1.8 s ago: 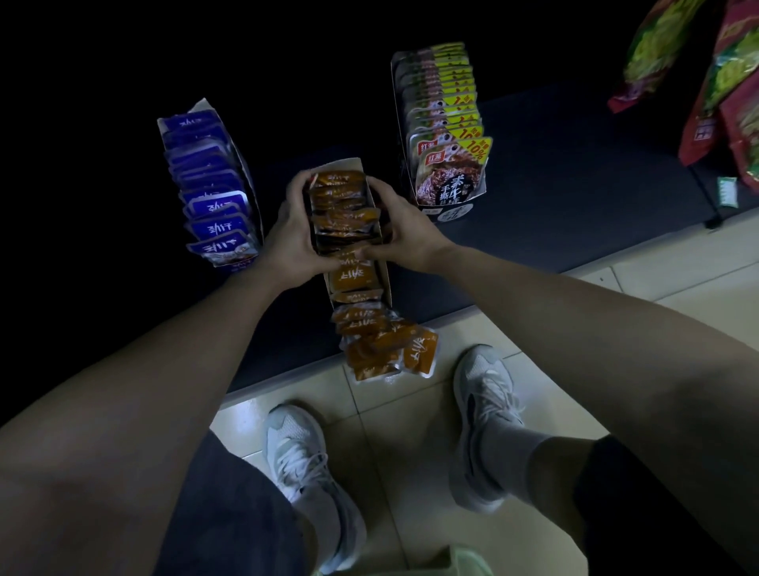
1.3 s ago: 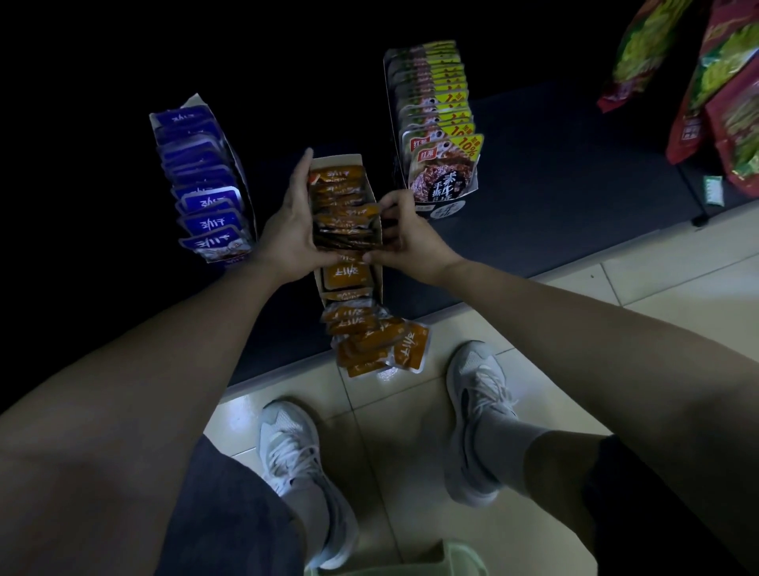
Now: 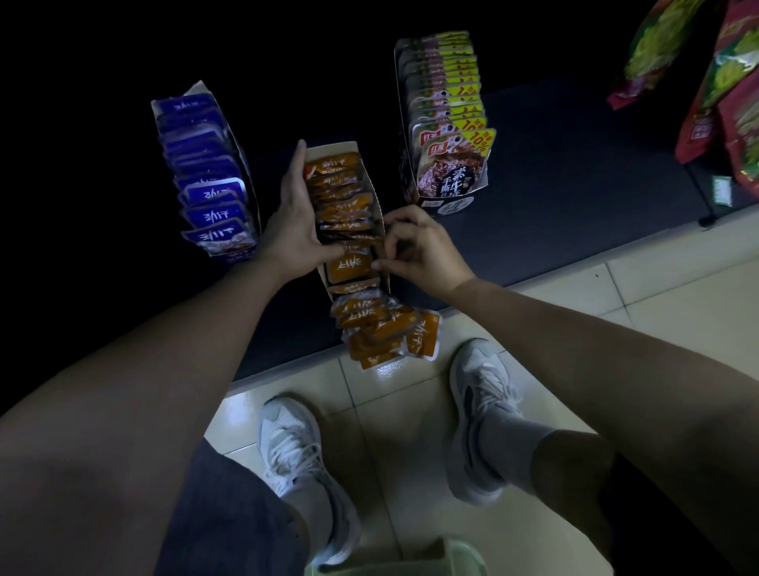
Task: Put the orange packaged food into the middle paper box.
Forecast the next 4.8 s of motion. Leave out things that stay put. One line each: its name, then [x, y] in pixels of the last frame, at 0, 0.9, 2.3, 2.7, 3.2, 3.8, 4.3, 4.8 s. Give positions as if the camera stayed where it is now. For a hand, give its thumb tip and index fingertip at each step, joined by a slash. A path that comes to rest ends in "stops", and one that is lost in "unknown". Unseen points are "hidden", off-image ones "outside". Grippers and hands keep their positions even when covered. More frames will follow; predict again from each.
bunch of orange snack packets: [385, 331] [385, 331] [385, 331] [385, 331] [385, 331] [390, 338] [392, 349] [411, 348]
single orange and white snack packet: hidden hidden hidden [362, 310] [362, 310] [364, 311] [374, 305] [382, 285]
left hand: [351, 246]/[301, 141] [357, 257]/[301, 147] [349, 246]/[299, 148] [348, 245]/[299, 147] [365, 272]/[305, 155] [367, 249]/[302, 146] [360, 251]/[302, 147] [366, 249]/[301, 146]
right hand: [377, 264]/[394, 260] [378, 242]/[375, 244] [372, 272]/[361, 257] [376, 251]/[376, 249] [383, 245]/[385, 243] [371, 301]/[407, 312] [376, 326]/[393, 307] [385, 315]/[385, 315]

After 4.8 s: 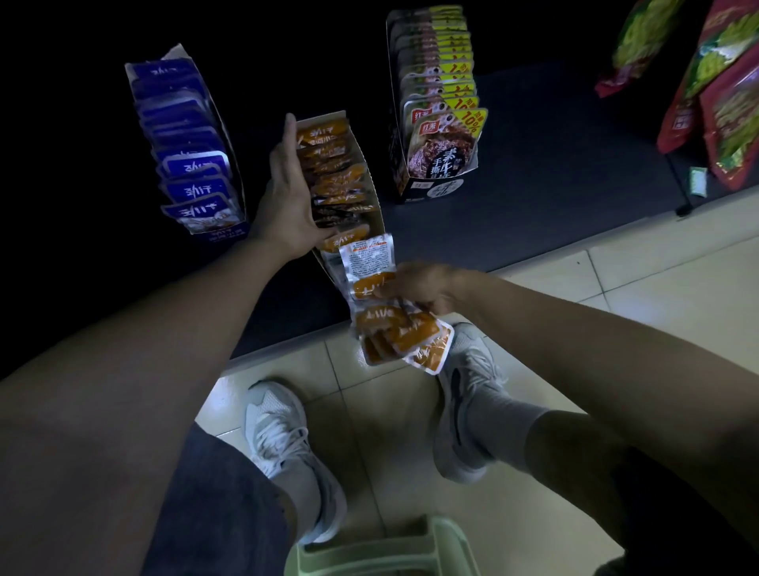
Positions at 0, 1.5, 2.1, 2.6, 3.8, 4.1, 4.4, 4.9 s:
bunch of orange snack packets: [400, 329] [377, 279] [376, 283] [357, 278] [359, 270] [357, 263] [357, 260] [354, 249]
single orange and white snack packet: [370, 267] [364, 235] [367, 233] [378, 234] [424, 247] [415, 249] [439, 265] [388, 287]
left hand: [355, 230]/[288, 120] [345, 271]/[336, 205] [338, 286]/[351, 260] [341, 297]/[360, 250] [329, 280]/[353, 243] [334, 277]/[346, 242] [338, 269]/[342, 238] [341, 266]/[337, 226]
right hand: [373, 297]/[373, 298] [364, 264]/[360, 281] [369, 271]/[363, 287] [371, 277]/[362, 281] [430, 254]/[406, 246] [431, 254]/[423, 243] [449, 271]/[443, 273] [385, 282]/[392, 287]

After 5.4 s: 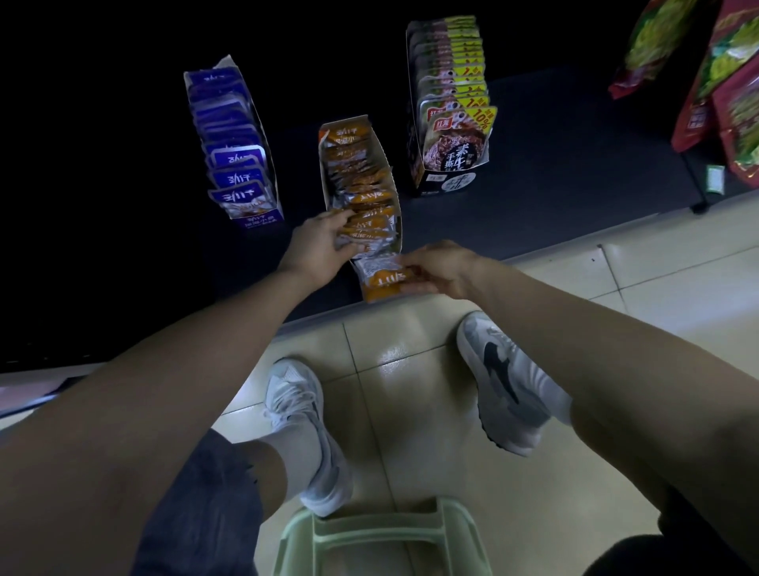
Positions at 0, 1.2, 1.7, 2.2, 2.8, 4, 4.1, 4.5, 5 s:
bunch of orange snack packets: [371, 230] [369, 232] [376, 229] [375, 226] [375, 223] [382, 223] [381, 221] [380, 232] [362, 249]
left hand: [363, 246]/[358, 214] [349, 252]/[349, 224] [373, 274]/[336, 222] [386, 285]/[348, 238] [396, 289]/[351, 243] [379, 251]/[366, 193] [386, 255]/[379, 201] [381, 276]/[351, 198] [335, 284]/[350, 222]
right hand: [392, 263]/[400, 264] [374, 254]/[395, 197] [378, 245]/[394, 210] [382, 245]/[397, 206] [387, 246]/[403, 209] [390, 253]/[403, 187] [395, 257]/[393, 199] [391, 262]/[390, 203] [387, 273]/[376, 222]

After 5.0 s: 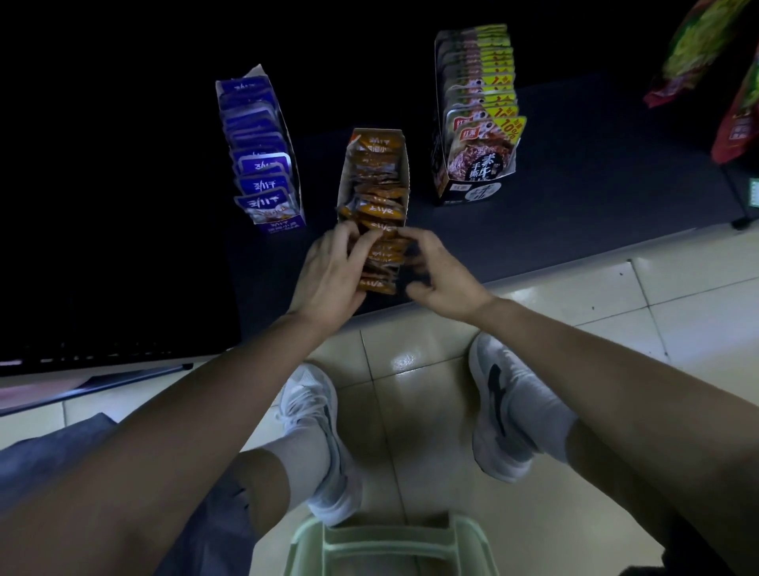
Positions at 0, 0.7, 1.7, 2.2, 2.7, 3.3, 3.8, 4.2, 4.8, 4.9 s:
bunch of orange snack packets: [383, 258] [373, 272] [372, 277] [370, 279] [368, 278] [369, 278] [369, 276] [372, 270] [377, 255] [380, 254]
left hand: [354, 292]/[372, 231] [355, 290]/[367, 253] [356, 293]/[365, 260] [349, 292]/[363, 263] [349, 292]/[363, 264] [346, 291]/[361, 263] [340, 288]/[357, 261] [345, 290]/[361, 255] [365, 266]/[344, 188] [366, 266]/[351, 186]
right hand: [407, 283]/[398, 231] [403, 224]/[402, 225] [399, 238]/[396, 225] [393, 247]/[382, 208] [391, 239]/[384, 207] [394, 247]/[405, 237] [393, 223]/[400, 228] [399, 226]/[404, 228] [399, 227]/[406, 174] [395, 222]/[391, 175]

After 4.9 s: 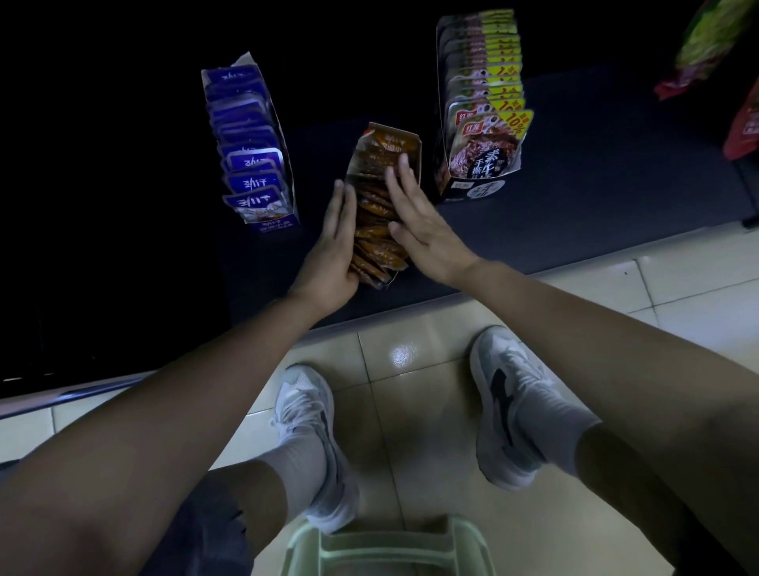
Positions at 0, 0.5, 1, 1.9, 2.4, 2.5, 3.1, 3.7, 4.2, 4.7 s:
paper box of orange snack packets: [378, 203] [383, 205] [379, 202] [365, 192] stops
left hand: [363, 269]/[347, 185] [375, 275]/[344, 193] [390, 291]/[339, 192] [398, 274]/[332, 221] [405, 274]/[334, 199] [402, 271]/[335, 199] [402, 293]/[327, 216] [403, 286]/[344, 227] [398, 289]/[374, 214] [367, 244]/[368, 230]
right hand: [394, 223]/[389, 172] [387, 235]/[418, 195] [380, 243]/[407, 199] [390, 235]/[391, 191] [389, 216]/[410, 180] [386, 218]/[401, 185] [399, 228]/[416, 199] [391, 236]/[395, 209] [392, 221]/[389, 209] [388, 223]/[385, 219]

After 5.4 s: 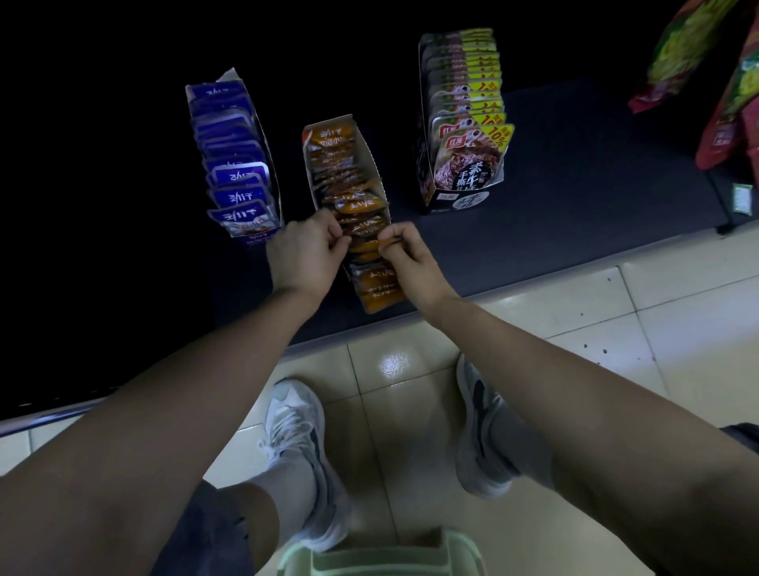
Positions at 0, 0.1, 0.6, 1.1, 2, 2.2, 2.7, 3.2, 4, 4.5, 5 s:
left hand: [345, 232]/[338, 230] [347, 228]/[337, 233] [341, 243]/[344, 241] [347, 245]/[346, 243] [330, 222]/[319, 209] [361, 227]/[326, 214] [327, 225]/[327, 204] [333, 219]/[334, 207] [351, 229]/[338, 210] [341, 200]/[351, 194] [330, 216]/[335, 211]
right hand: [378, 244]/[376, 242] [376, 238]/[377, 243] [381, 241]/[380, 242] [379, 233]/[385, 236] [373, 219]/[380, 212] [380, 217]/[392, 203] [377, 213]/[380, 199] [374, 228]/[387, 209] [376, 229]/[382, 205] [374, 232]/[388, 202] [363, 229]/[377, 193]

